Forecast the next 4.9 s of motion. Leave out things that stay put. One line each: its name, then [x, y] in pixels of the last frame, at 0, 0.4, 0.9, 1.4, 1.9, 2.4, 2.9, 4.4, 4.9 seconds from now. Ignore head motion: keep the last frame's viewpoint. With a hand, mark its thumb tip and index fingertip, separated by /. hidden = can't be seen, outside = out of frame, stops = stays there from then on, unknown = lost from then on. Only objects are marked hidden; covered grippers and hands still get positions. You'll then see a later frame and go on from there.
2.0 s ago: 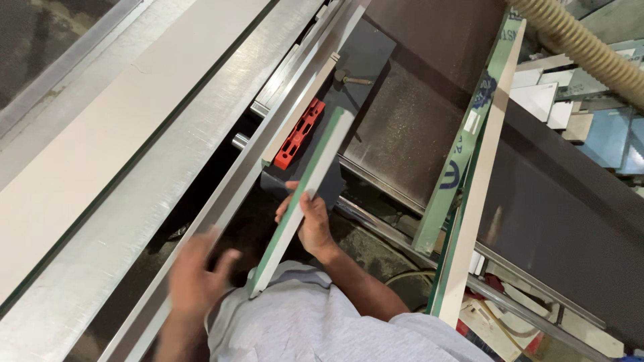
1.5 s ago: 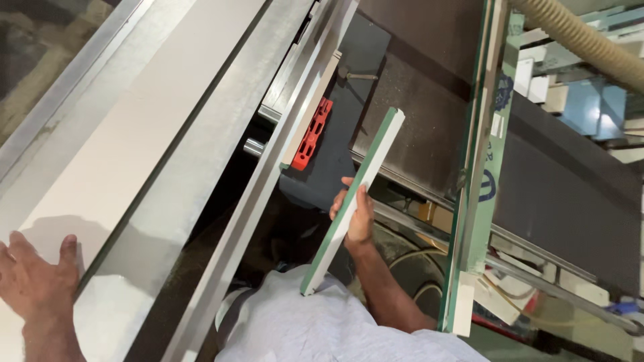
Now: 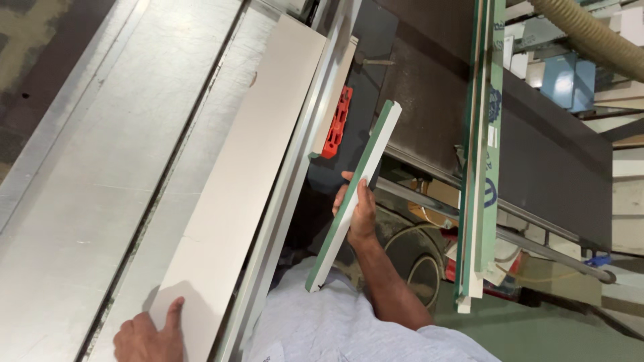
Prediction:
green and white push stick: [354, 194] [340, 190] [340, 189] [355, 179] [361, 173] [349, 155] [295, 172] [266, 141] [329, 13]
long white laminated board: [226, 216] [240, 209] [241, 201] [259, 132] [274, 98] [248, 224] [248, 224] [334, 1] outside
left hand: [180, 302]/[149, 328] [194, 289]/[167, 310] [203, 257]/[179, 281] [223, 158]/[197, 179] [246, 72]/[231, 70] [325, 254]/[312, 238] [268, 258]/[256, 253] [251, 193]/[236, 193] [312, 59]/[297, 62]
right hand: [367, 181]/[343, 175] [351, 176]/[326, 172] [348, 176]/[323, 172] [365, 169]/[337, 165] [371, 160]/[343, 161] [366, 156]/[330, 150] [376, 177]/[353, 167] [345, 135]/[351, 125] [345, 136]/[351, 128]

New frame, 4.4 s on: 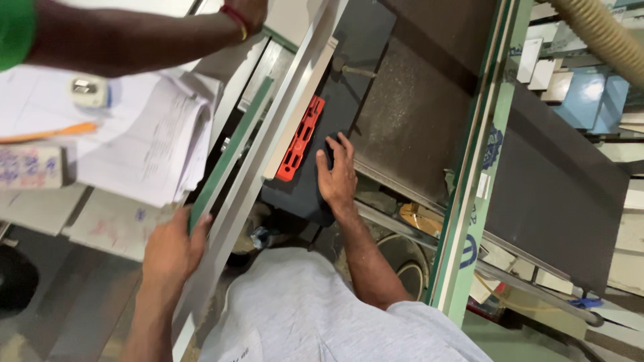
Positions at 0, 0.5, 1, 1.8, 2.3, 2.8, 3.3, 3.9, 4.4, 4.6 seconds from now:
green and white push stick: [229, 156] [313, 12] [235, 157] [317, 232] [339, 218] [345, 218] [340, 218] [336, 214] [322, 212] [313, 224]
long white laminated board: [292, 18] outside hidden hidden [160, 106] [160, 106] [160, 106] [160, 106] [103, 218] [128, 213]
left hand: [207, 215]/[193, 211] [291, 64]/[275, 65] [218, 210]/[203, 201] [267, 293]/[263, 270] [297, 290]/[288, 264] [287, 281]/[273, 253] [283, 271]/[269, 249] [151, 276]/[124, 268] [75, 310]/[6, 316] [82, 292]/[27, 294]
right hand: [321, 152]/[330, 139] [320, 153]/[331, 142] [316, 163]/[329, 147] [352, 212]/[344, 187] [350, 212]/[330, 194] [376, 196]/[343, 186] [370, 193]/[335, 182] [370, 194]/[327, 181] [355, 197]/[310, 180] [347, 210]/[301, 190]

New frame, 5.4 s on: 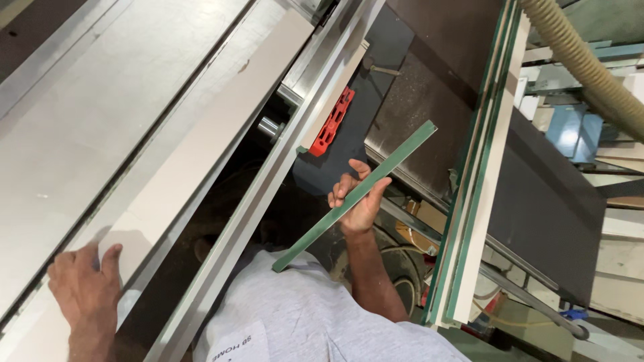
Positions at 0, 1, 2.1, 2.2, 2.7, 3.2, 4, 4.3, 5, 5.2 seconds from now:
green and white push stick: [355, 196] [344, 188] [361, 171] [368, 171] [383, 170] [373, 165] [338, 150] [292, 128] [278, 119] [279, 112]
long white laminated board: [171, 181] [229, 198] [252, 144] [255, 130] [286, 82] [282, 146] stops
left hand: [117, 249]/[97, 252] [183, 259]/[164, 280] [207, 190]/[204, 196] [214, 169]/[210, 175] [265, 72]/[261, 75] [326, 222]/[314, 201] [287, 226]/[277, 217] [264, 213]/[249, 200] [259, 195]/[242, 190] [260, 186]/[242, 183]
right hand: [391, 182]/[353, 162] [375, 173]/[338, 157] [388, 157]/[351, 143] [394, 158]/[358, 143] [408, 161]/[371, 146] [397, 158]/[360, 142] [379, 169]/[356, 158] [374, 152]/[361, 144] [353, 133]/[366, 122] [353, 133]/[366, 121]

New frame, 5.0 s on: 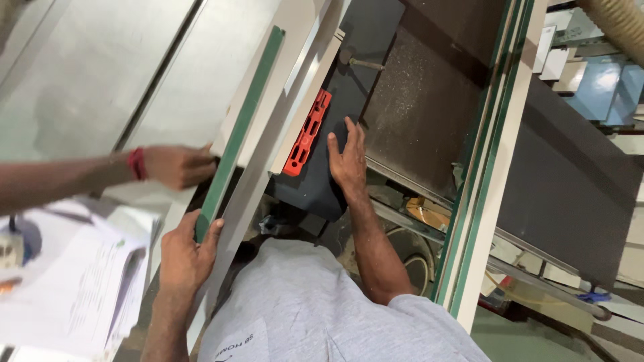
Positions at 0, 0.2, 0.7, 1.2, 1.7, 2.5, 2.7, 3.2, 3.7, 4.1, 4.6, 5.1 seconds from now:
green and white push stick: [240, 133] [241, 124] [241, 139] [258, 94] [295, 18] [216, 110] [171, 130] [301, 194] [338, 191] [331, 186] [345, 188] [341, 190]
long white laminated board: [272, 75] [272, 75] [272, 75] outside outside hidden hidden hidden hidden hidden hidden hidden
left hand: [222, 221]/[206, 213] [223, 210]/[207, 205] [221, 207]/[207, 207] [231, 153]/[212, 164] [273, 69]/[254, 81] [196, 168]/[184, 176] [175, 205]/[160, 207] [265, 254]/[256, 246] [299, 253]/[288, 247] [300, 257]/[287, 253] [318, 261]/[303, 251] [314, 265]/[300, 259]
right hand: [332, 135]/[348, 119] [331, 136]/[347, 119] [329, 134]/[345, 118] [330, 131]/[346, 117] [325, 129]/[342, 115] [312, 136]/[333, 117] [319, 138]/[337, 122] [338, 198]/[346, 181] [343, 200]/[330, 175] [341, 199]/[320, 174] [340, 202]/[322, 178] [335, 202]/[319, 180]

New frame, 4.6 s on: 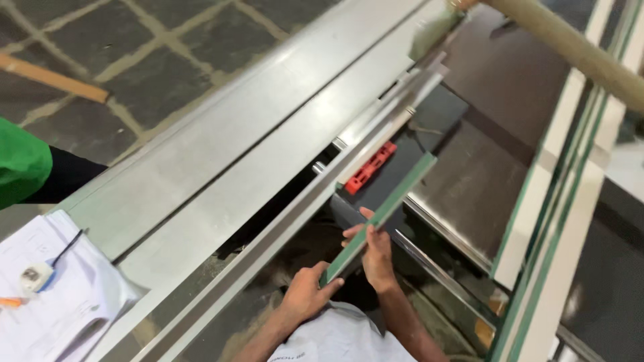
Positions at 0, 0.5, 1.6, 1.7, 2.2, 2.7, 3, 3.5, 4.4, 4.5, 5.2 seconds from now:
green and white push stick: [378, 219] [374, 220] [376, 215] [375, 216] [376, 215] [370, 215] [371, 212] [388, 232] [387, 239] [385, 239] [381, 240]
long orange-brown board with tape: hidden hidden hidden hidden hidden hidden hidden [212, 176] [243, 167] [237, 176] [256, 185]
left hand: [340, 281]/[330, 272] [336, 283]/[325, 277] [337, 275]/[328, 273] [338, 276]/[328, 273] [338, 275]/[328, 272] [333, 274]/[324, 271] [331, 274]/[323, 270] [316, 275]/[307, 261] [180, 233]/[155, 227] [179, 240]/[154, 233] [158, 274]/[137, 269]
right hand: [371, 227]/[361, 210] [367, 227]/[358, 211] [373, 222]/[357, 209] [374, 222]/[357, 208] [374, 220]/[356, 209] [370, 220]/[351, 208] [372, 220]/[353, 206] [402, 228]/[379, 213] [405, 232]/[382, 219] [403, 232]/[380, 220] [397, 230]/[375, 220]

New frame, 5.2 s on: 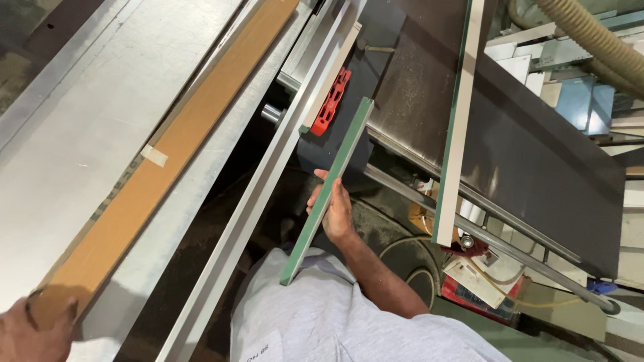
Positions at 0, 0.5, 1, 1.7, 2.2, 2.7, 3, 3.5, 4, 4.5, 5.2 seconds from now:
green and white push stick: [327, 191] [328, 191] [321, 192] [321, 191] [322, 184] [341, 174] [324, 180] [339, 197] [358, 192] [359, 161] [245, 159]
long orange-brown board with tape: [166, 161] [211, 179] [232, 176] [238, 162] [235, 158] [178, 255] [212, 214] [254, 135] [270, 97] [203, 245] [203, 245]
left hand: [74, 298]/[40, 302] [141, 300]/[114, 302] [173, 291]/[145, 291] [191, 252]/[169, 255] [187, 255]/[164, 257] [218, 208]/[193, 204] [230, 193]/[210, 198] [226, 149]/[223, 155] [257, 88]/[245, 74] [321, 259]/[305, 237] [234, 254]/[219, 246]
right hand: [342, 179]/[316, 171] [343, 180]/[318, 172] [336, 180]/[309, 174] [332, 179]/[305, 175] [334, 173]/[301, 171] [354, 167]/[326, 157] [338, 174]/[307, 168] [353, 183]/[325, 176] [371, 181]/[343, 174] [368, 169]/[334, 156] [360, 158]/[350, 144]

